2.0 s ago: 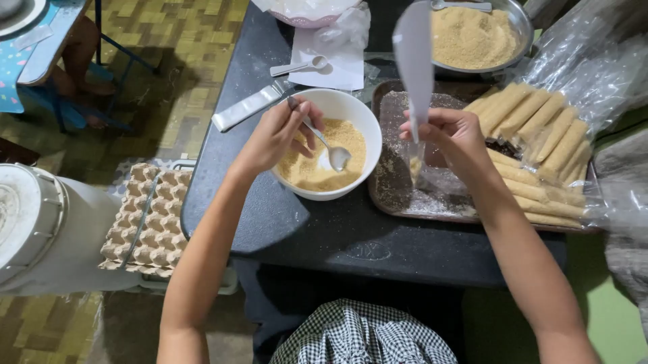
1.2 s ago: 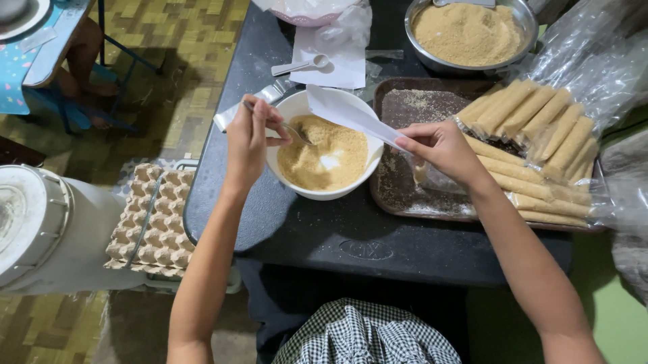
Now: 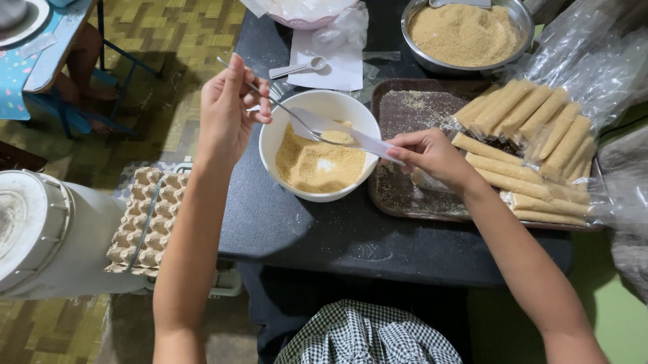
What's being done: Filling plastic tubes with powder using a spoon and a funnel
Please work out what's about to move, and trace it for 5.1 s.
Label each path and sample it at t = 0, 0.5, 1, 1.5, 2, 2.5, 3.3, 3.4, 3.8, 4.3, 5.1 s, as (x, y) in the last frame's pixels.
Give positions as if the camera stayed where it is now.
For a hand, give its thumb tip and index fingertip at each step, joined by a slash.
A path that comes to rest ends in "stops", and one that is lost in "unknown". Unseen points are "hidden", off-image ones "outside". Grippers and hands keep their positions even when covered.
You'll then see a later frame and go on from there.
metal spoon: (288, 111) (257, 102) (259, 115) (268, 125) (275, 132) (275, 132) (275, 133) (276, 132) (272, 132) (265, 130) (284, 122)
white paper funnel: (342, 132) (344, 130) (353, 107) (361, 93) (364, 91) (364, 92) (398, 69) (399, 70) (437, 56) (576, 45) (382, 76)
clear plastic tube with powder: (416, 175) (417, 175) (417, 170) (416, 168) (415, 169) (415, 169) (410, 165) (409, 165) (413, 156) (470, 156) (447, 171)
left hand: (237, 61)/(255, 84) (191, 49)/(212, 74) (189, 68)/(212, 90) (209, 86)/(231, 101) (225, 93)/(247, 108) (227, 92)/(249, 108) (226, 92)/(250, 107) (226, 92)/(250, 107) (223, 92)/(248, 107) (218, 92)/(244, 109) (265, 98)/(276, 111)
right hand: (388, 156)/(379, 149) (390, 153)/(382, 157) (401, 136)/(388, 141) (407, 128)/(395, 136) (408, 127)/(397, 137) (409, 127)/(398, 137) (414, 123)/(402, 127) (412, 125)/(403, 127) (430, 118)/(420, 110) (549, 66)/(536, 71) (436, 113)/(424, 110)

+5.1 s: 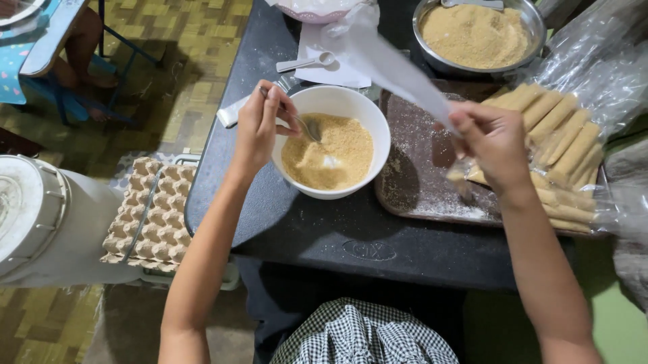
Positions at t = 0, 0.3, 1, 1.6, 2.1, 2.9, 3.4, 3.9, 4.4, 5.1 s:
metal spoon: (295, 115) (309, 126) (305, 112) (302, 97) (279, 90) (281, 119) (288, 123) (288, 121) (279, 118) (280, 126)
white paper funnel: (398, 73) (360, 108) (353, 118) (355, 118) (354, 115) (376, 87) (388, 79) (417, 61) (577, 43) (374, 88)
clear plastic tube with powder: (460, 172) (428, 175) (428, 176) (431, 177) (430, 176) (430, 176) (429, 174) (426, 168) (477, 147) (439, 167)
left hand: (277, 90)/(287, 104) (276, 90)/(293, 105) (246, 66)/(265, 85) (243, 42)/(265, 70) (204, 42)/(227, 63) (215, 72)/(239, 88) (232, 75)/(256, 92) (240, 77)/(264, 93) (228, 89)/(254, 98) (244, 86)/(261, 95)
right hand: (452, 112)/(439, 109) (407, 131)/(402, 124) (399, 140)/(391, 134) (402, 140)/(388, 138) (404, 138)/(390, 139) (421, 125)/(407, 128) (422, 125)/(407, 127) (431, 128)/(415, 126) (544, 70)/(538, 80) (430, 119)/(420, 113)

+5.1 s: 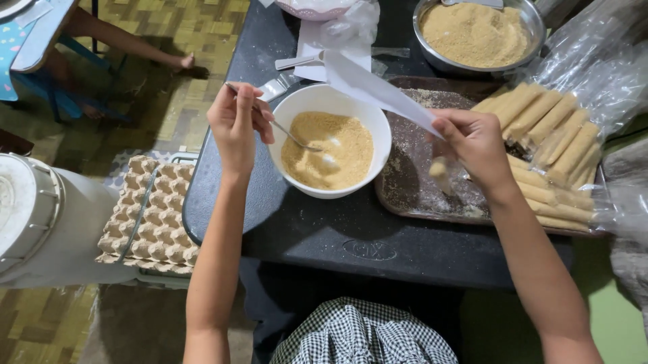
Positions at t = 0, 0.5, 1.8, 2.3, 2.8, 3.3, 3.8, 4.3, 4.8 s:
white paper funnel: (375, 89) (372, 96) (341, 147) (340, 144) (342, 140) (383, 82) (387, 73) (400, 64) (410, 53)
clear plastic tube with powder: (440, 168) (423, 170) (416, 184) (415, 183) (413, 181) (417, 174) (418, 174) (420, 173) (419, 168)
left hand: (243, 86)/(260, 95) (248, 96)/(264, 102) (208, 108)/(230, 111) (208, 107)/(233, 113) (205, 106)/(230, 109) stops
right hand: (431, 120)/(421, 114) (420, 128)/(411, 128) (390, 155)/(382, 161) (390, 155)/(381, 161) (390, 151)/(385, 164) (417, 121)/(408, 129) (426, 121)/(407, 123) (425, 126)/(412, 117) (432, 117)/(419, 111)

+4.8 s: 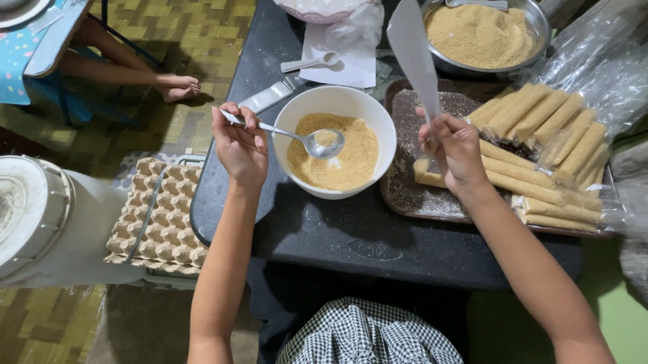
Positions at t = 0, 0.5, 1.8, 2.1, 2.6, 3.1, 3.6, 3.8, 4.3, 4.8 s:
metal spoon: (285, 131) (286, 132) (287, 136) (290, 138) (286, 138) (311, 127) (313, 114) (309, 109) (288, 123) (290, 132)
white paper funnel: (414, 56) (453, 52) (463, 29) (417, 33) (339, 131) (342, 138) (345, 137) (345, 135) (368, 94) (389, 80)
clear plastic tube with powder: (423, 170) (431, 159) (457, 128) (454, 135) (419, 174) (419, 182) (424, 181) (424, 181) (420, 173) (417, 171)
left hand: (212, 111)/(233, 111) (214, 110)/(236, 111) (217, 111)/(240, 116) (219, 110)/(244, 117) (188, 105)/(223, 108) (237, 81)/(263, 97) (243, 61)/(266, 83) (236, 58)/(260, 79) (220, 77)/(246, 94) (240, 92)/(269, 108)
right hand: (436, 119)/(423, 113) (448, 108)/(441, 91) (448, 69)/(453, 48) (434, 83)/(434, 67) (385, 146)/(374, 130) (393, 151)/(376, 150) (395, 152)/(377, 152) (395, 151)/(379, 149) (412, 125)/(395, 123) (418, 123)/(397, 125)

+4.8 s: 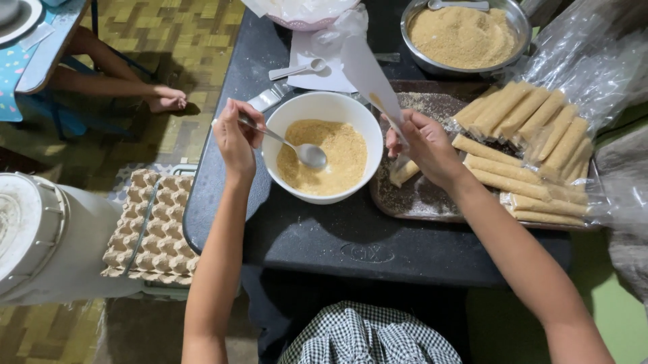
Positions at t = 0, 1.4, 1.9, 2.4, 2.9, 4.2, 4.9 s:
metal spoon: (278, 138) (292, 141) (292, 141) (293, 141) (295, 142) (295, 143) (292, 146)
white paper funnel: (373, 83) (375, 111) (359, 145) (358, 148) (367, 82) outside (442, 31)
clear plastic tube with powder: (404, 171) (393, 176) (390, 178) (389, 178) (396, 170) (505, 149) (429, 151)
left hand: (227, 100)/(258, 115) (238, 104)/(252, 100) (241, 105)/(256, 103) (247, 105)/(259, 102) (248, 106)/(257, 102) (250, 108)/(259, 108) (253, 113)/(267, 107)
right hand: (403, 124)/(383, 126) (375, 139)/(387, 159) (376, 153)/(375, 152) (375, 158)/(373, 155) (387, 134)/(375, 127) (646, 85)/(614, 94) (430, 71)/(417, 91)

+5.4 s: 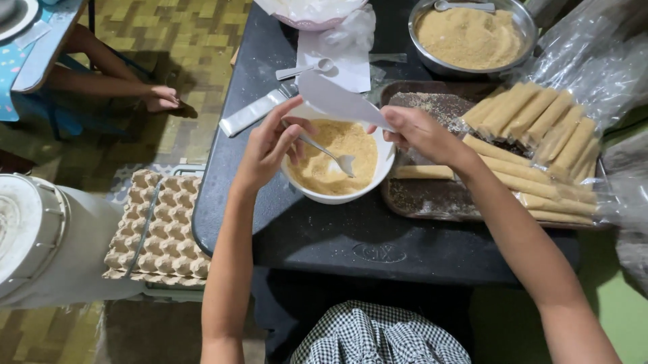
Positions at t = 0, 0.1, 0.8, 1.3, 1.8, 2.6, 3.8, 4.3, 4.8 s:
metal spoon: (321, 149) (323, 149) (307, 148) (300, 142) (302, 137) (290, 131) (295, 135) (296, 138) (302, 135)
white paper funnel: (341, 102) (332, 110) (341, 112) (340, 140) (332, 144) (340, 112) (374, 77) (374, 83) (419, 58)
left hand: (296, 127)/(301, 96) (303, 133)/(308, 100) (252, 123)/(270, 109) (221, 114)/(235, 113) (232, 109)/(248, 113) (212, 110)/(226, 110) (221, 108)/(234, 109) (230, 107)/(244, 109) (262, 109)/(275, 102)
right hand: (388, 111)/(376, 135) (383, 116)/(378, 138) (384, 118)/(383, 142) (375, 138)/(377, 152) (381, 139)/(370, 143) (386, 126)/(370, 134) (402, 111)/(383, 122) (405, 110)/(383, 120) (431, 105)/(406, 123)

